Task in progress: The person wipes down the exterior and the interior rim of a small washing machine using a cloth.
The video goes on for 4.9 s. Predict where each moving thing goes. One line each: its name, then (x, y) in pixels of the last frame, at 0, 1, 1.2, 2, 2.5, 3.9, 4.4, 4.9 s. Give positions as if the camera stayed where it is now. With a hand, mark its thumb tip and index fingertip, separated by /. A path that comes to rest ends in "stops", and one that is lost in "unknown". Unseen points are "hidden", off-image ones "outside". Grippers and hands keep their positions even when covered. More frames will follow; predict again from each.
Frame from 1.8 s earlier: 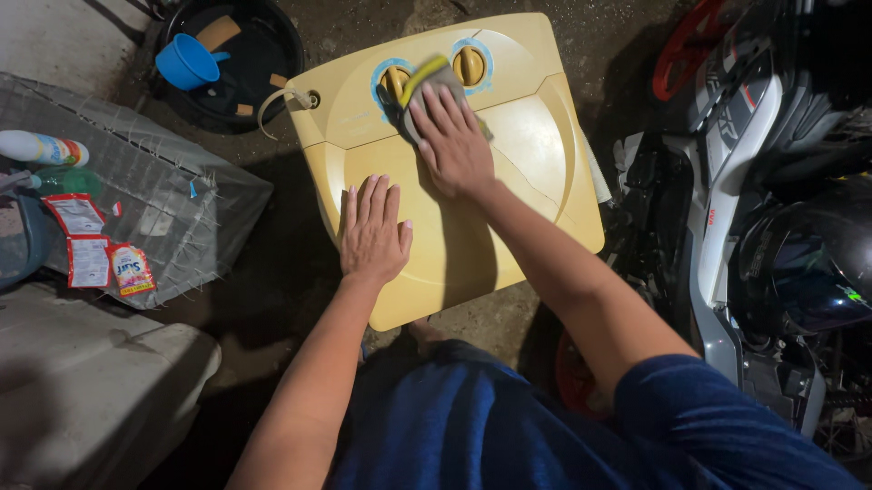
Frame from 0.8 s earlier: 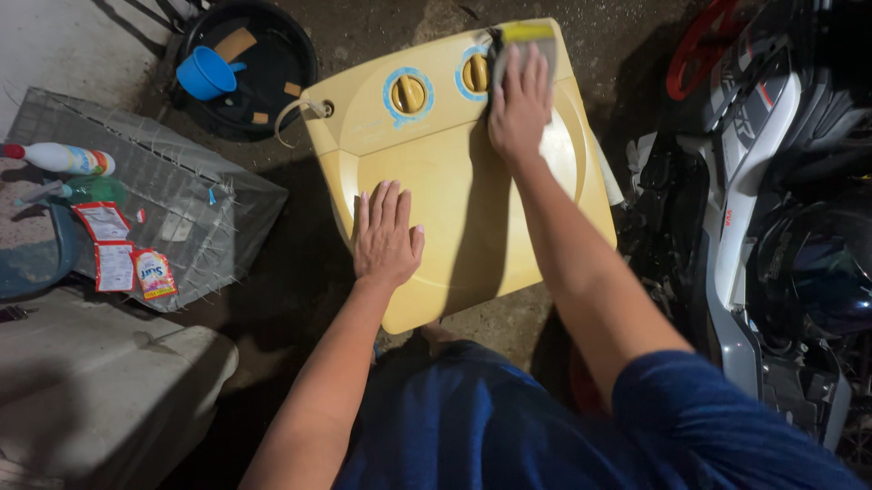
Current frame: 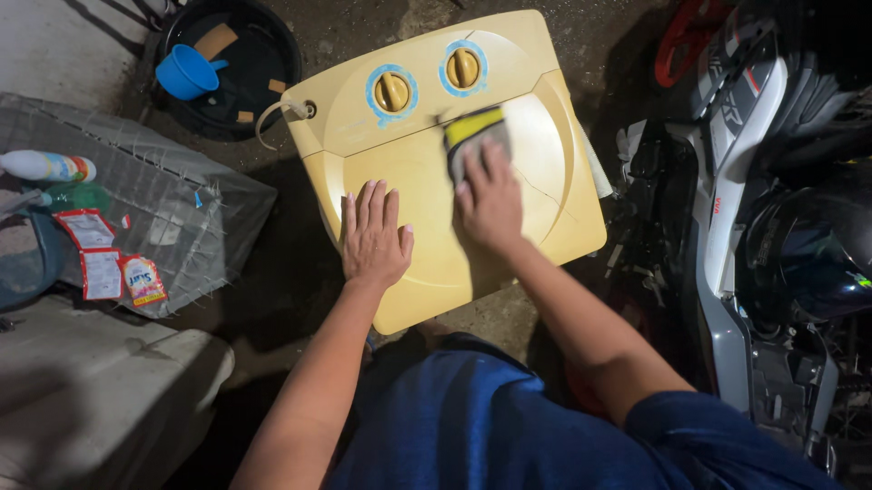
gray and yellow cloth: (477, 140) (471, 192) (531, 192) (527, 170) (441, 206) (567, 198) (589, 181) (591, 225)
yellow washing machine lid: (459, 208) (459, 208) (459, 208) (459, 208) (459, 208) (459, 208) (460, 203) (467, 240)
left hand: (408, 227)/(391, 192) (409, 224)/(393, 189) (411, 222)/(395, 187) (414, 222)/(398, 187) (412, 223)/(396, 189) (407, 220)/(387, 187) (391, 233)/(362, 236) (380, 252)/(352, 257)
right hand: (461, 185)/(470, 147) (458, 241)/(468, 200) (507, 233)/(526, 196) (510, 213)/(524, 175) (431, 268)/(436, 221) (556, 231)/(560, 208) (554, 195)/(601, 177) (570, 235)/(599, 225)

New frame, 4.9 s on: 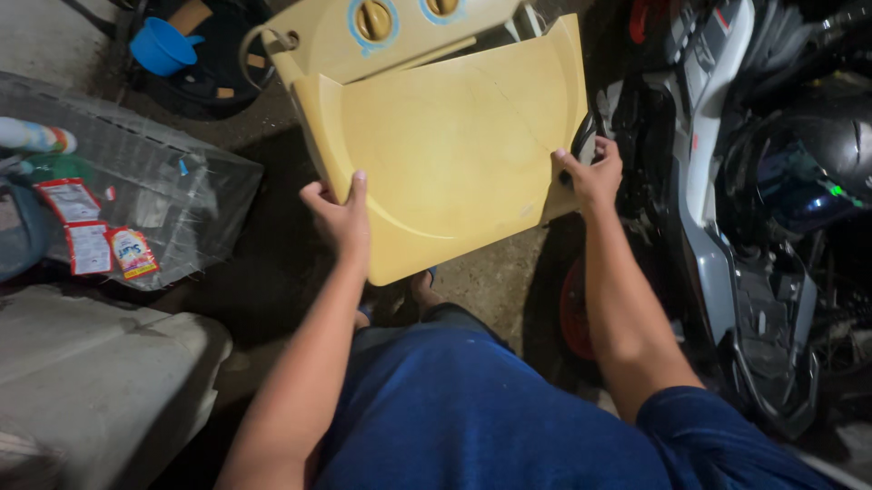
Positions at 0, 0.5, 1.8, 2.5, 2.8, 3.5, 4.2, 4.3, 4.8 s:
gray and yellow cloth: (583, 144) (549, 236) (523, 197) (532, 194) (535, 193) (497, 211) (340, 183) (341, 136) (361, 164)
yellow washing machine lid: (450, 157) (423, 202) (313, 340) (405, 259) (413, 252) (389, 274) (279, 273) stops
left hand: (363, 178)/(336, 187) (337, 208)/(333, 192) (202, 360)/(208, 324) (404, 276)/(391, 221) (412, 262)/(393, 213) (378, 304)/(377, 256) (265, 307)/(255, 262) (263, 306)/(254, 261) (263, 304)/(258, 255)
right hand: (562, 156)/(592, 145) (553, 236)/(551, 233) (521, 225)/(532, 200) (526, 241)/(535, 210) (523, 228)/(533, 199) (497, 241)/(509, 218) (368, 200)/(344, 187) (353, 145)/(340, 134) (376, 189)/(362, 165)

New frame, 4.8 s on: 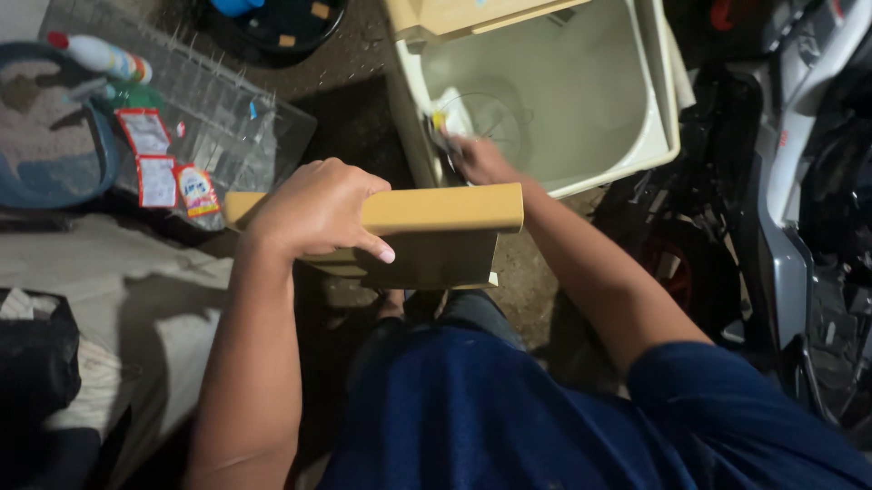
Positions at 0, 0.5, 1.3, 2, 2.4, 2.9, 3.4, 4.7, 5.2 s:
gray and yellow cloth: (441, 133) (625, 188) (730, 109) (780, 25) (730, 25) (646, 57) (615, 71) (657, 36) outside
yellow washing machine lid: (395, 231) (437, 197) (520, 90) (526, 81) (528, 83) (551, 87) stops
left hand: (384, 263)/(376, 213) (394, 218)/(401, 163) (411, 94)/(414, 90) (452, 99)/(449, 100) (465, 86)/(447, 92) (435, 97)/(450, 110) (446, 124)/(455, 121) (472, 100)/(440, 88) (469, 110)/(438, 87)
right hand: (456, 159)/(442, 134) (645, 207)/(641, 187) (726, 116)/(721, 103) (773, 49)/(782, 28) (730, 48)/(726, 35) (659, 72)/(658, 43) (624, 90)/(615, 69) (659, 71)/(668, 28) (584, 35)/outside

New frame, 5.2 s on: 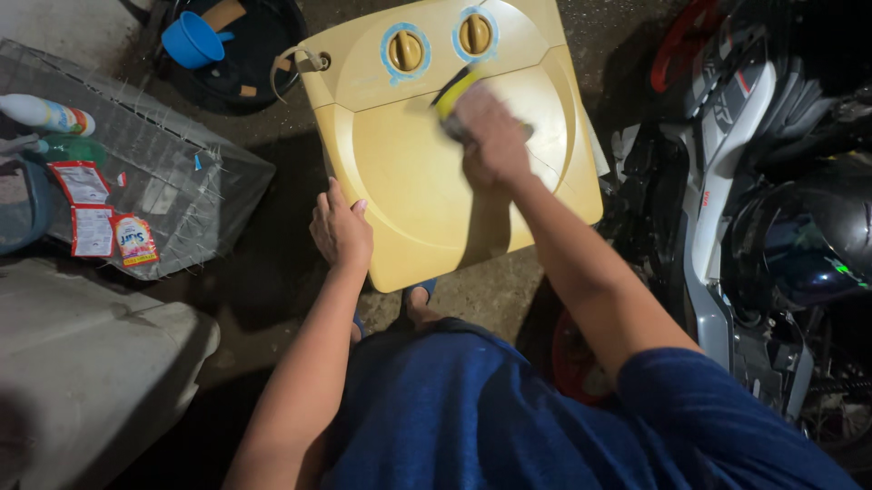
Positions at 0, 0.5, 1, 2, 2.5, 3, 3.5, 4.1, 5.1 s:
gray and yellow cloth: (461, 106) (395, 149) (548, 203) (338, 274) (304, 253) (309, 251) (426, 221) (478, 195) (510, 176)
yellow washing machine lid: (459, 170) (459, 170) (459, 170) (459, 170) (437, 222) (439, 204) (504, 186) (527, 172) (564, 166)
small washing machine: (447, 109) (447, 109) (447, 109) (447, 109) (413, 219) (387, 188) (452, 213) (482, 206) (510, 191)
left hand: (364, 203)/(332, 180) (377, 207)/(356, 195) (370, 210)/(350, 198) (319, 263)/(328, 247) (306, 213)/(287, 215) (310, 214)/(297, 215) (444, 204)/(421, 208) (497, 185)/(491, 152) (531, 189)/(537, 155)
right hand: (475, 141)/(460, 102) (397, 194)/(387, 153) (539, 239)/(547, 203) (433, 296)/(456, 281) (434, 303)/(467, 301) (457, 278)/(492, 273) (577, 221)/(592, 218) (603, 195)/(613, 194) (631, 193)/(644, 204)

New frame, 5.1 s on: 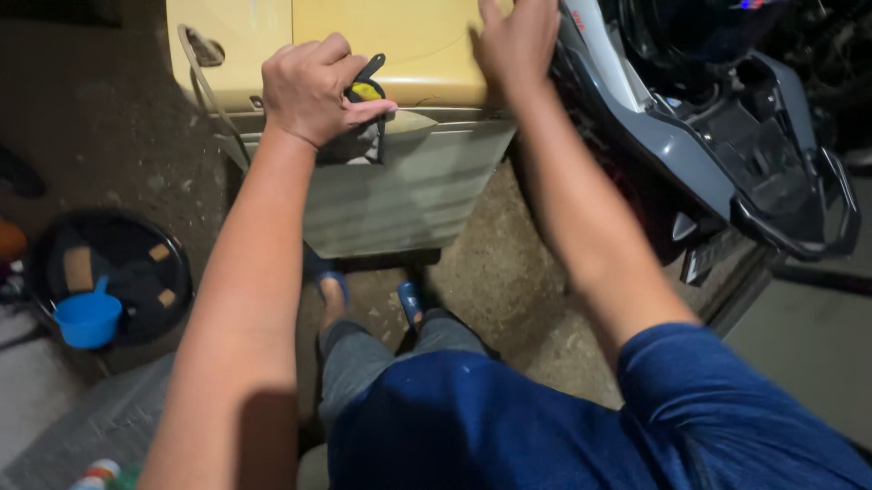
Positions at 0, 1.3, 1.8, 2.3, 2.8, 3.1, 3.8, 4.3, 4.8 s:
gray and yellow cloth: (361, 120) (433, 192) (403, 80) (455, 85) (489, 106) (419, 122) (454, 110) (416, 124) (363, 120)
yellow washing machine lid: (402, 48) (366, 35) stops
small washing machine: (368, 136) (326, 119) stops
left hand: (389, 108)/(357, 74) (373, 111)/(367, 55) (365, 93)/(365, 54) (369, 95)/(361, 51) (371, 93)/(362, 50) (370, 95)/(362, 51) (369, 97)/(363, 53) (349, 64)/(364, 52) (349, 66)/(364, 55)
right hand: outside (441, 181)/(441, 162) (390, 113)/(397, 97) (423, 116)/(430, 99) (486, 96)/(532, 102) (410, 125)/(434, 113) (438, 107)/(456, 103) (417, 117)/(426, 111) (361, 158)/(353, 130)

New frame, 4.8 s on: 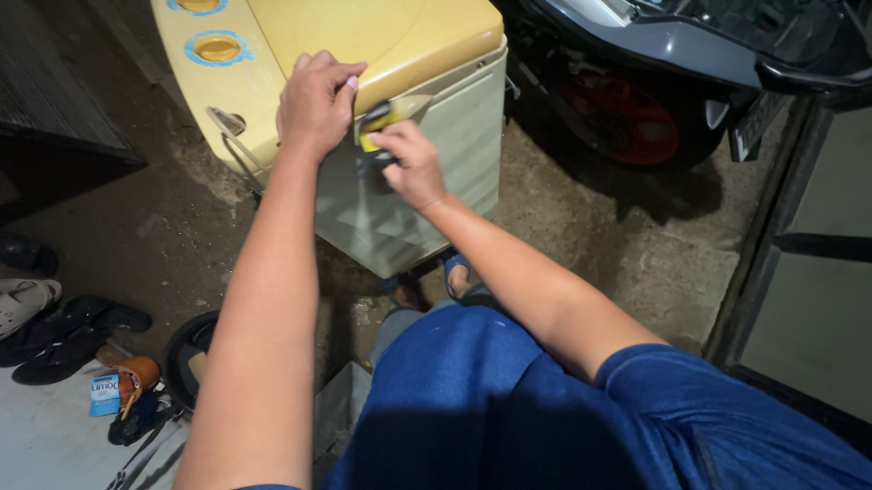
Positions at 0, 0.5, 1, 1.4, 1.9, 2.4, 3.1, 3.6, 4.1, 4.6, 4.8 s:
gray and yellow cloth: (380, 125) (401, 114) (405, 103) (457, 99) (477, 158) (470, 155) (484, 124) (479, 95) (467, 101) (453, 85) (424, 71)
left hand: (356, 82)/(364, 68) (347, 84)/(363, 75) (345, 84)/(362, 73) (347, 89)/(361, 81) (356, 95)/(354, 84) (365, 107)/(344, 87) (368, 104)/(347, 89) (369, 108)/(347, 92) (375, 110)/(356, 94) (382, 108)/(364, 90) (389, 110)/(370, 90)
right hand: (389, 160)/(375, 137) (397, 157)/(392, 136) (424, 138)/(411, 106) (438, 116)/(449, 113) (486, 144)/(493, 146) (481, 138)/(485, 139) (496, 106)/(501, 104) (485, 76)/(496, 67) (466, 86)/(486, 75) (431, 92)/(448, 82) (408, 92)/(419, 79)

